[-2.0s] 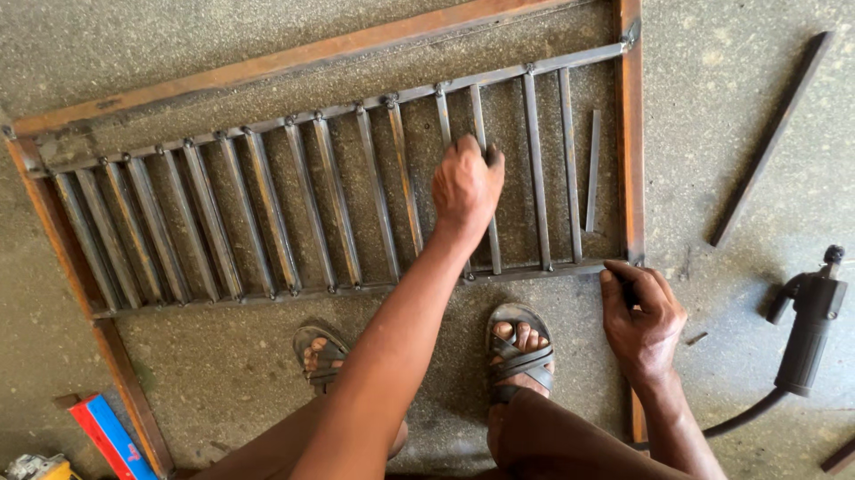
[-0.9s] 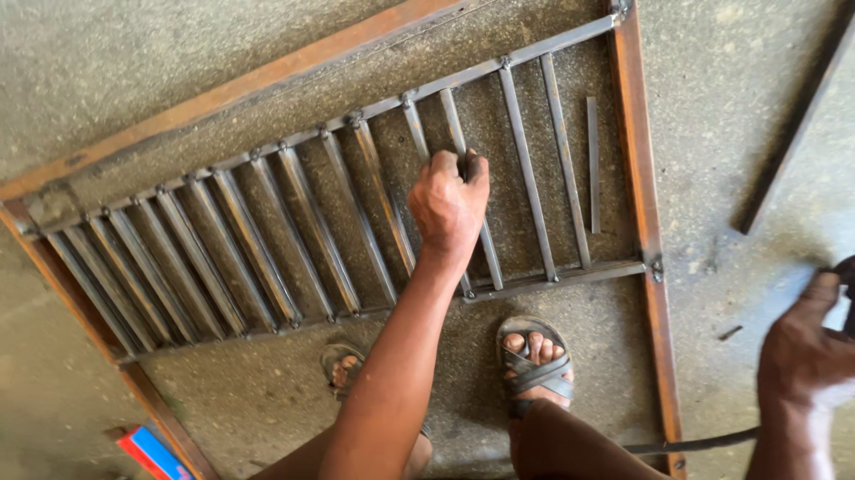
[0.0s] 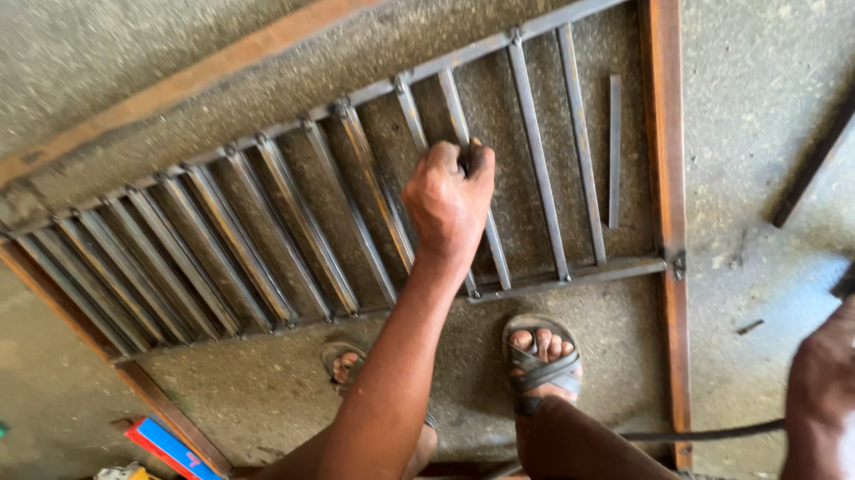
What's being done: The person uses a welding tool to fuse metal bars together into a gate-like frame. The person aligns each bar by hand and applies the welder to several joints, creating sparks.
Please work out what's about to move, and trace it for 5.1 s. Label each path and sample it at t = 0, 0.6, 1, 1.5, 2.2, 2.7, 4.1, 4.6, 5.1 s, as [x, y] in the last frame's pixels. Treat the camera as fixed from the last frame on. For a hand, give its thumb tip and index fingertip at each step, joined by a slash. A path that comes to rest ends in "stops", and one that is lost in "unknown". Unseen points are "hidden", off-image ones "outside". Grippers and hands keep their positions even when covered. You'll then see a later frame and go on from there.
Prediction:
black welding electrode holder with rod: [847, 283] outside stops
short gray square steel bar: [477, 180] [476, 197] [479, 191] [485, 185] [490, 178] [492, 179] [495, 191] stops
short gray square steel bar: [583, 144] [583, 144] [583, 144] [583, 144] [583, 144] [583, 144] [583, 144] [608, 150] [601, 156]
left hand: [479, 144]/[462, 172] [483, 158]/[469, 174] [485, 155]/[472, 166] [485, 148]/[472, 157] [496, 141]/[480, 153] [494, 139]/[484, 154] stops
right hand: [840, 320]/[854, 312] [484, 288]/[509, 290] [485, 285]/[510, 289] [495, 282]/[519, 285] [499, 281]/[529, 285] [505, 278]/[533, 288] [667, 191]/[670, 202] [607, 182]/[622, 198] [603, 188]/[616, 201]

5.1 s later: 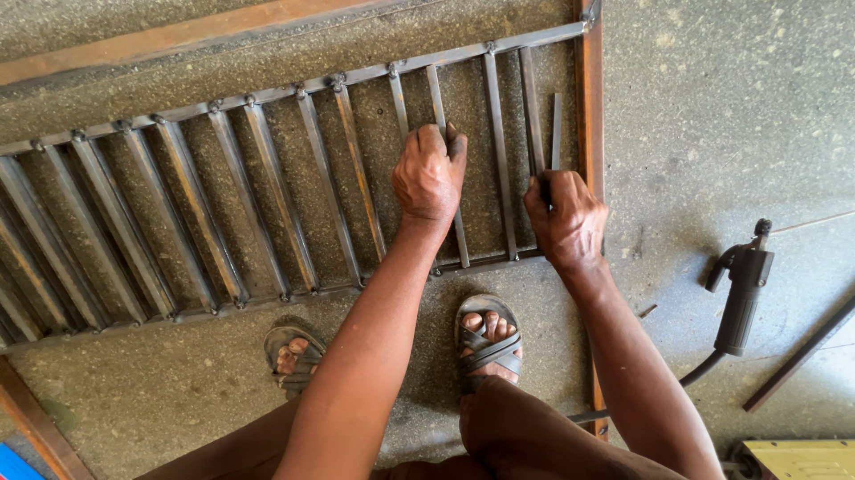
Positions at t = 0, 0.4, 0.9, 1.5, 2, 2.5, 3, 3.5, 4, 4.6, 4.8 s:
black welding electrode holder with rod: [740, 295] [740, 295] [740, 295] [740, 295] [743, 289] [637, 442] outside [484, 470] [480, 455] [497, 435] [484, 450]
left hand: [451, 128]/[442, 142] [454, 129]/[442, 142] [460, 135]/[447, 146] [459, 129]/[446, 144] [454, 128]/[442, 142] [461, 126]/[446, 139] [464, 130]/[450, 140] [462, 128]/[450, 142] [461, 127]/[449, 141] [465, 145]/[457, 146] [468, 141]/[449, 145]
right hand: [535, 175]/[545, 185] [533, 174]/[547, 181] [546, 182]/[554, 184] [784, 198]/[795, 179] [743, 284]/[779, 286] [796, 319]/[784, 286] [559, 337]/[674, 277] [540, 335]/[646, 274] [535, 334]/[637, 274] [534, 339]/[629, 273] [531, 335]/[629, 280]

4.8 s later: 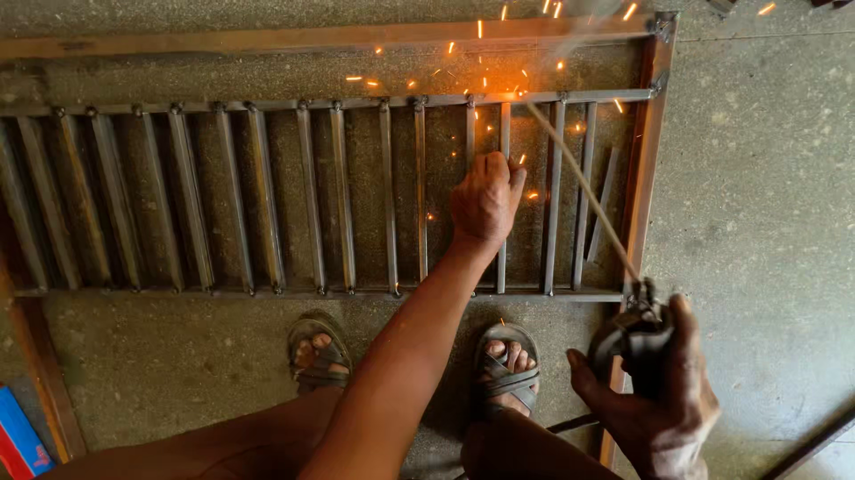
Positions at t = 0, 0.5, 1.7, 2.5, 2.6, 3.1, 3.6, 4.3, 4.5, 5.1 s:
black welding electrode holder with rod: [640, 349] [634, 362] [628, 361] [707, 388] [720, 392] [839, 451] outside outside outside outside
short gray square steel bar: [504, 199] [501, 199] [502, 203] [504, 198] [502, 197] [507, 195] [509, 193] [483, 203] [477, 201] [477, 197]
left hand: [523, 170]/[506, 170] [518, 162]/[503, 171] [517, 173]/[502, 180] [515, 160]/[504, 169] [514, 159]/[503, 168] [520, 168]/[506, 163] [504, 228]/[500, 162] [450, 238]/[477, 228] [465, 229]/[464, 225] [481, 227]/[455, 220]
right hand: [575, 349]/[686, 300] [571, 359]/[672, 305] [566, 353]/[665, 302] [589, 361]/[706, 312] [594, 363]/[713, 314] [645, 379]/[780, 360] [716, 425]/[798, 420] outside outside outside

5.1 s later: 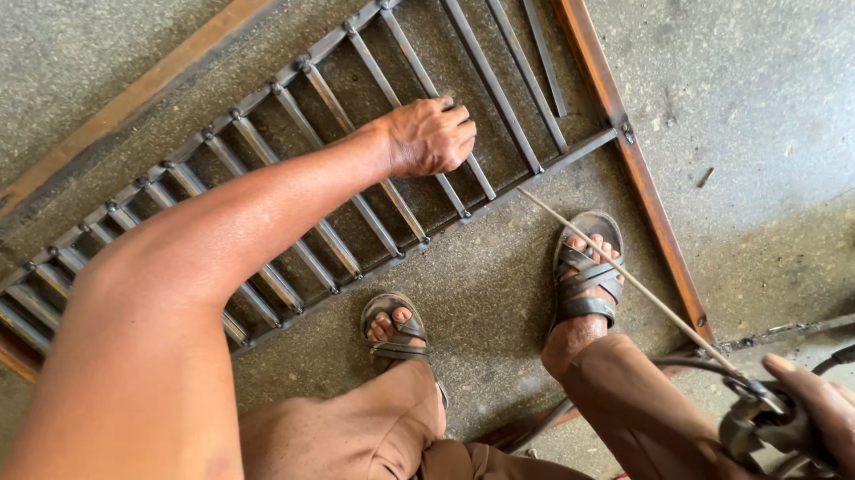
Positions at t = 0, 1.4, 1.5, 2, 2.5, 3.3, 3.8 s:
black welding electrode holder with rod: [772, 429] [708, 396] stops
right hand: [721, 422]/[773, 354] [683, 423]/[705, 327] [687, 424]/[704, 328] [682, 413]/[715, 322] [689, 420]/[707, 328] [685, 430]/[706, 334] [680, 419]/[704, 324]

